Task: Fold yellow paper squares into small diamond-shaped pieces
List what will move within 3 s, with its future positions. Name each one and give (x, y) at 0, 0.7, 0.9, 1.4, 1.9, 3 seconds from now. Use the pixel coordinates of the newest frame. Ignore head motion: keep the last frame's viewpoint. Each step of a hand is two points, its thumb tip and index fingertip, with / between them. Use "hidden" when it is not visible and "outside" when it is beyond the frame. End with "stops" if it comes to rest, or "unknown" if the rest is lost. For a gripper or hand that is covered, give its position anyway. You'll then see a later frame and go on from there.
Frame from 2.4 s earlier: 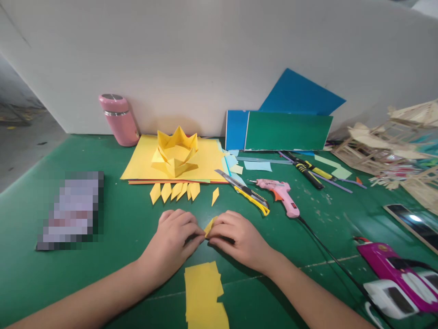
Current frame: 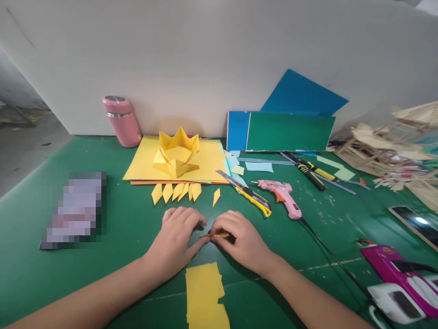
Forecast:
left hand: (205, 233)/(204, 232) (217, 232)/(209, 235) stops

